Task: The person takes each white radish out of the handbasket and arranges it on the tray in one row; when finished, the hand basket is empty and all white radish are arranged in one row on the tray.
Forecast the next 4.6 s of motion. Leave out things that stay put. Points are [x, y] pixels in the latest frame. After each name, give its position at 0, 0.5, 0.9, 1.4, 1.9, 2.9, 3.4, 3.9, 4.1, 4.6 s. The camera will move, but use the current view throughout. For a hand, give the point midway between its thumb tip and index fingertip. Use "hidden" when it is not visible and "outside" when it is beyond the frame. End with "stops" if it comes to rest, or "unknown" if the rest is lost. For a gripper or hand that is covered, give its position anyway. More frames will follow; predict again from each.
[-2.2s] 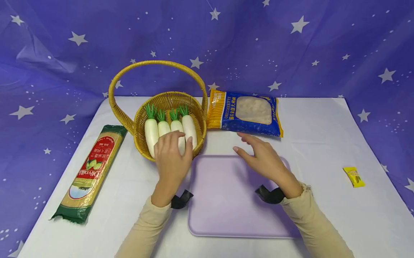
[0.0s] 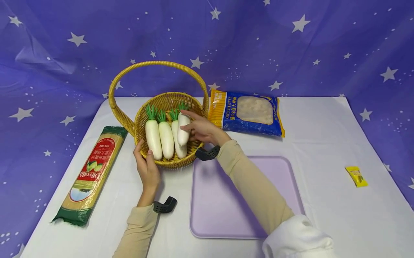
white radish with green leaves: [184, 128] [190, 139] [202, 183] [202, 199] stops
right hand: [179, 119] [188, 135] [196, 186] [193, 200] [196, 198] [209, 125] [187, 109] [181, 117] [179, 122] [172, 127]

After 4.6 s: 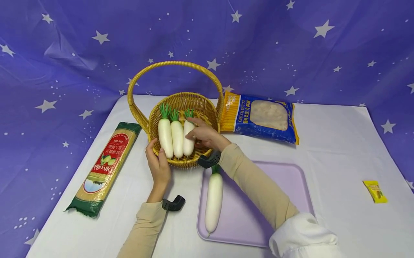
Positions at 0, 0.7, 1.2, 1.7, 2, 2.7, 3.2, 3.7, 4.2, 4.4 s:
white radish with green leaves: [189, 136] [187, 134] [229, 168] [246, 204] [247, 206] stops
right hand: [185, 127] [186, 124] [224, 162] [240, 198] [241, 201] [243, 203] [248, 202] [236, 154] [191, 113] [191, 112]

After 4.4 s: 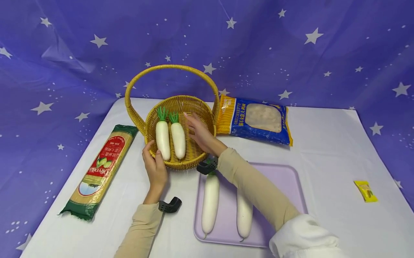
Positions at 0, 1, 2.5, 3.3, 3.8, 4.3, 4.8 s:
white radish with green leaves: [179, 139] [178, 139] [177, 130] [255, 176] [277, 210] stops
right hand: [187, 114] [183, 132] [173, 126] [253, 178] [272, 210] stops

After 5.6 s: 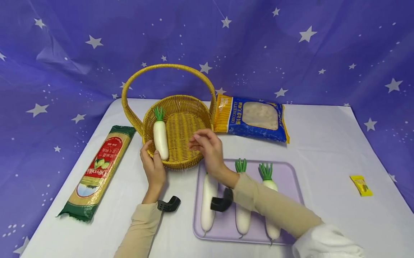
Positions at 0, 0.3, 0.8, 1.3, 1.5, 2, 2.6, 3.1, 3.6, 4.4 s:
white radish with green leaves: [160, 138] [160, 138] [161, 138] [161, 138] [164, 139] [165, 139] [168, 127] [217, 165] [299, 199] [295, 205]
right hand: [195, 136] [169, 116] [165, 129] [160, 134] [158, 135] [158, 136] [167, 123] [221, 168] [302, 202] [291, 210]

